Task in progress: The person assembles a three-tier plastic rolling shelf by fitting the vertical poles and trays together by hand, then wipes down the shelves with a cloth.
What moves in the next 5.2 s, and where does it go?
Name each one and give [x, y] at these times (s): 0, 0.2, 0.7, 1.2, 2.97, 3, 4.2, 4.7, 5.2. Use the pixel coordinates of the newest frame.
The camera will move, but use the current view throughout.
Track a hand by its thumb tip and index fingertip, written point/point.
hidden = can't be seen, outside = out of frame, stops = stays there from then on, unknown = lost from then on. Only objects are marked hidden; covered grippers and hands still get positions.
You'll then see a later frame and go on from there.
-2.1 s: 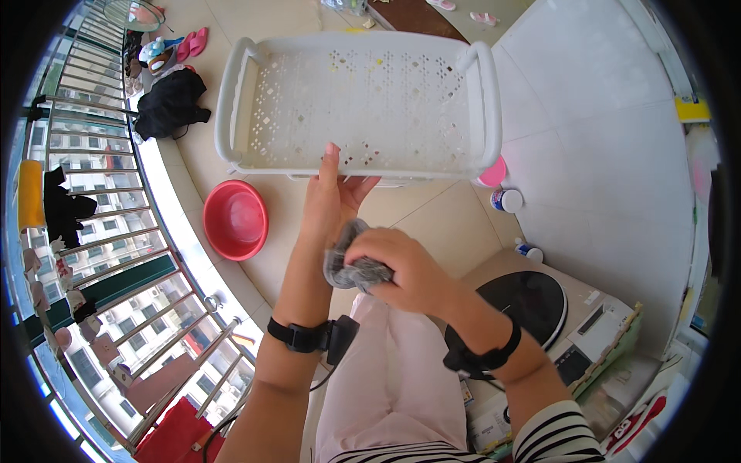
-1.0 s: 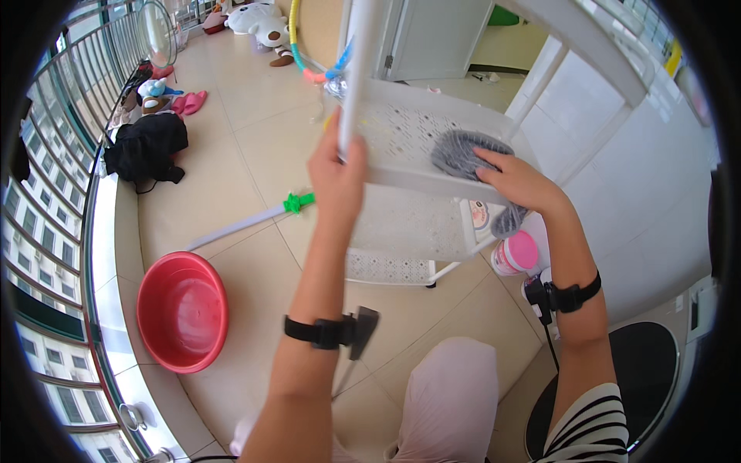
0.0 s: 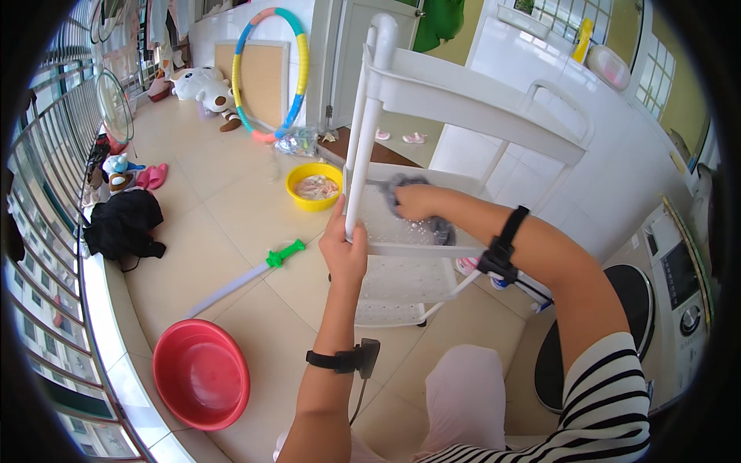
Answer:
white plastic rolling shelf cart: [423, 203] [424, 200] [419, 201] [407, 207] [390, 189] [384, 191] [334, 208] [359, 196] [359, 211]
gray cleaning cloth: [415, 203] [361, 194] [359, 243] [471, 237] [442, 225] [442, 232] [442, 210] [435, 261] [471, 252]
left hand: [356, 223]/[356, 223] [350, 222]/[352, 219] [323, 236]/[322, 218] [310, 244]/[310, 227] [406, 276]/[388, 270] [395, 275]/[378, 272] [263, 257]/[268, 225] [216, 275]/[204, 280] [402, 277]/[407, 264]
right hand: [396, 210]/[401, 206] [354, 213]/[350, 204] [361, 254]/[347, 240] [482, 260]/[480, 251] [455, 236]/[449, 221] [457, 243]/[453, 229] [443, 223]/[441, 209] [440, 270]/[442, 253] [475, 255]/[475, 242]

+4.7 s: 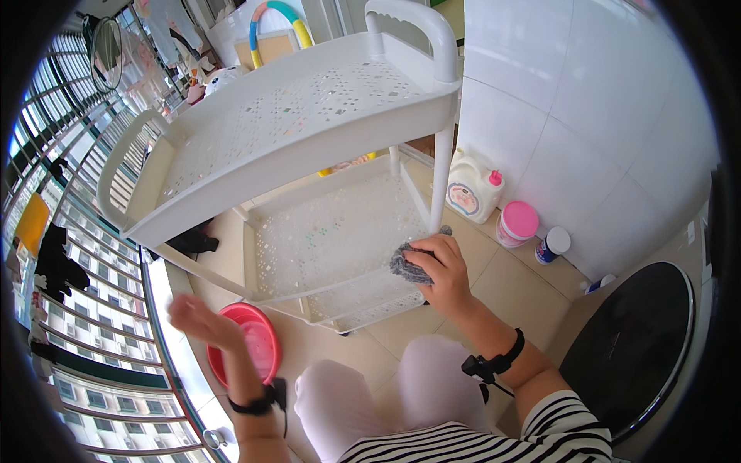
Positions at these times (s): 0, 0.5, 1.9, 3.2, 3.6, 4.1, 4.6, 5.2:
white plastic rolling shelf cart: [322, 203] [323, 217] [329, 193] [329, 195] [327, 196] [342, 201] [376, 218] [378, 219]
gray cleaning cloth: [411, 263] [467, 248] [288, 259] [317, 227] [315, 246] [337, 255] [350, 242] [324, 202]
left hand: [208, 286]/[203, 289] [373, 279]/[374, 268] [253, 269]/[266, 256] [301, 258]/[295, 248] [305, 259]/[291, 246] [305, 266]/[298, 250] [318, 267]/[311, 246] [330, 273]/[313, 242]
right hand: [421, 271]/[415, 255] [473, 250]/[470, 236] [324, 256]/[299, 219] [300, 227]/[295, 224] [322, 251]/[313, 244] [329, 260]/[316, 257] [337, 213]/[326, 218] [330, 208]/[330, 201]

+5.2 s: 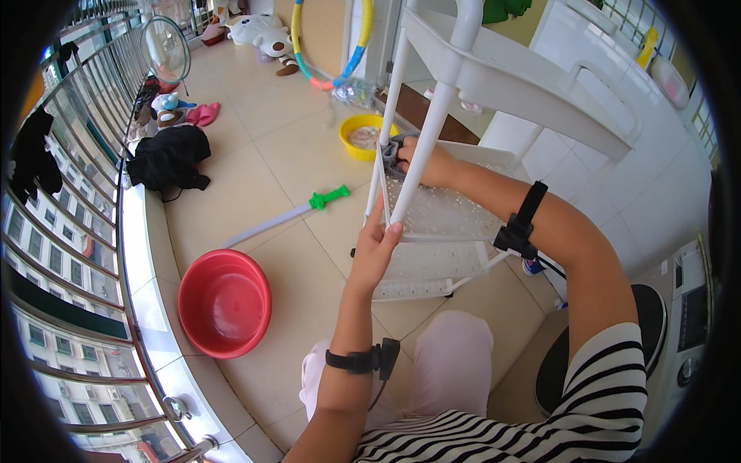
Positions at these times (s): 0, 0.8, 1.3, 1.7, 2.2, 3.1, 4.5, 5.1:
white plastic rolling shelf cart: [454, 185] [450, 183] [456, 183] [448, 182] [452, 184] [442, 177] [419, 170] [411, 170]
gray cleaning cloth: [395, 157] [396, 167] [513, 182] [507, 179] [515, 193] [480, 168] [473, 189] [469, 192]
left hand: [402, 224]/[383, 191] [401, 224]/[382, 192] [395, 217]/[378, 190] [390, 218]/[371, 192] [387, 215]/[373, 192] [456, 232]/[450, 250] [467, 220]/[475, 221] [465, 219]/[474, 222]
right hand: [401, 164]/[399, 159] [401, 173]/[392, 169] [514, 177]/[510, 172] [497, 172]/[501, 165] [508, 180]/[514, 177] [497, 178]/[494, 165] [496, 231]/[489, 231] [489, 235]/[478, 236]

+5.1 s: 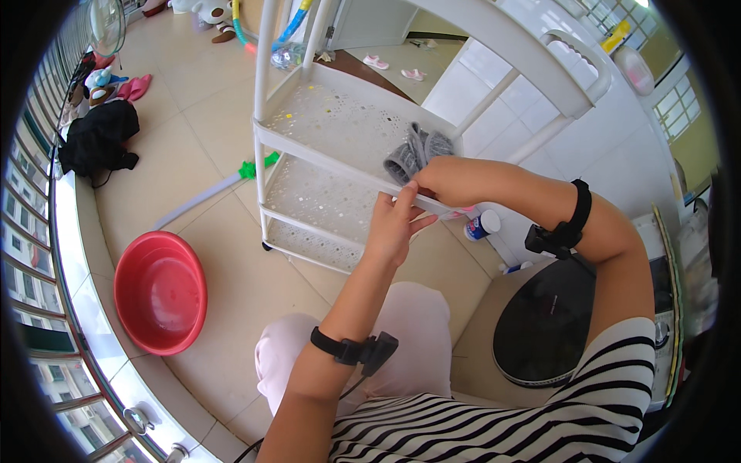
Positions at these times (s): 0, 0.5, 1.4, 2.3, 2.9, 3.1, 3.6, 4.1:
white plastic rolling shelf cart: [353, 130] [359, 131] [353, 118] [370, 128] [359, 138] [354, 136] [360, 141] [349, 133]
gray cleaning cloth: [417, 154] [421, 156] [435, 190] [392, 218] [295, 218] [355, 224] [312, 222] [360, 213]
left hand: [414, 182]/[423, 186] [417, 182]/[418, 186] [396, 172]/[403, 172] [252, 176]/[254, 166] [279, 203]/[277, 202] [278, 195]/[277, 197] [282, 200]/[279, 202] [261, 163]/[255, 159]
right hand: [439, 200]/[427, 201] [444, 187]/[435, 183] [476, 242]/[474, 237] [403, 199]/[396, 198] [309, 217]/[307, 211] [362, 217]/[360, 215] [302, 217]/[302, 214] [373, 227]/[365, 220]

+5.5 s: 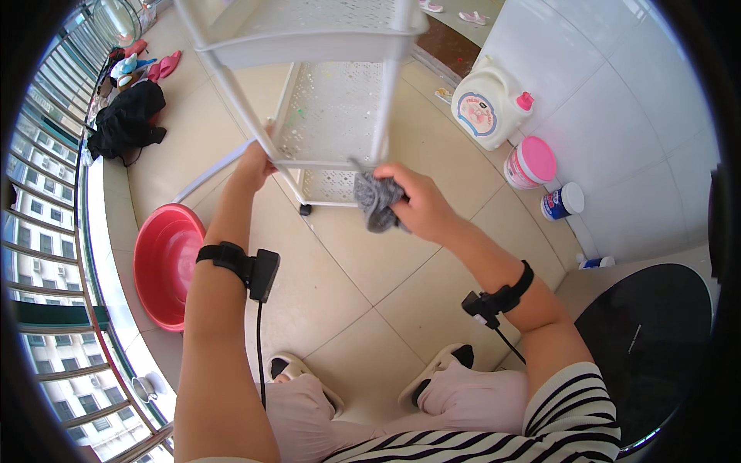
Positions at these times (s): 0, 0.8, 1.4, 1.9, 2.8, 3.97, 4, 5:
white plastic rolling shelf cart: [330, 69] [339, 72] [372, 78] [385, 81] [388, 84] [381, 75] [377, 76] [357, 75]
gray cleaning cloth: [377, 199] [329, 200] [439, 175] [319, 109] [322, 135] [410, 95] [429, 94] [331, 171]
left hand: [269, 127]/[275, 136] [299, 166]/[290, 159] [294, 144]/[301, 143] [300, 151]/[308, 144] [301, 145]/[309, 147] [303, 141]/[308, 134] [304, 141]/[309, 133] [266, 131]/[276, 133]
right hand: [396, 192]/[384, 174] [322, 208]/[322, 189] [450, 156]/[442, 140] [317, 128]/[318, 109] [323, 142]/[311, 134] [410, 112]/[404, 97] [421, 111]/[415, 97] [351, 155]/[335, 158]

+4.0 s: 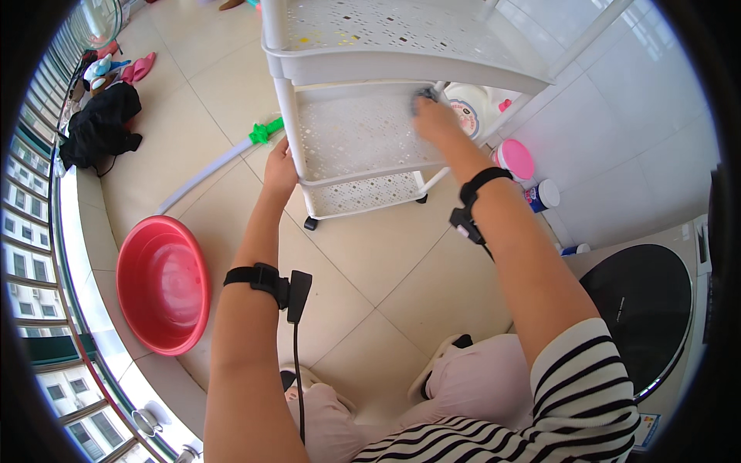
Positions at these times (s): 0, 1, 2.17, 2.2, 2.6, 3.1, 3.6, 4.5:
white plastic rolling shelf cart: [382, 81] [361, 79] [304, 67] [304, 67] [311, 62] [385, 117] [434, 148] [440, 152]
gray cleaning cloth: [424, 100] [348, 174] [437, 233] [427, 227] [406, 227] [385, 187] [410, 198] [442, 213]
left hand: [306, 143]/[307, 135] [263, 132]/[271, 135] [204, 151]/[207, 152] [213, 165]/[214, 163] [331, 145]/[302, 138] [298, 157]/[304, 165] [366, 169]/[364, 159] [374, 164]/[366, 130]
right hand: [416, 116]/[409, 102] [370, 159]/[350, 161] [432, 224]/[423, 225] [429, 222]/[420, 222] [401, 220]/[392, 220] [388, 190]/[388, 182] [369, 181]/[369, 171] [427, 216]/[428, 213]

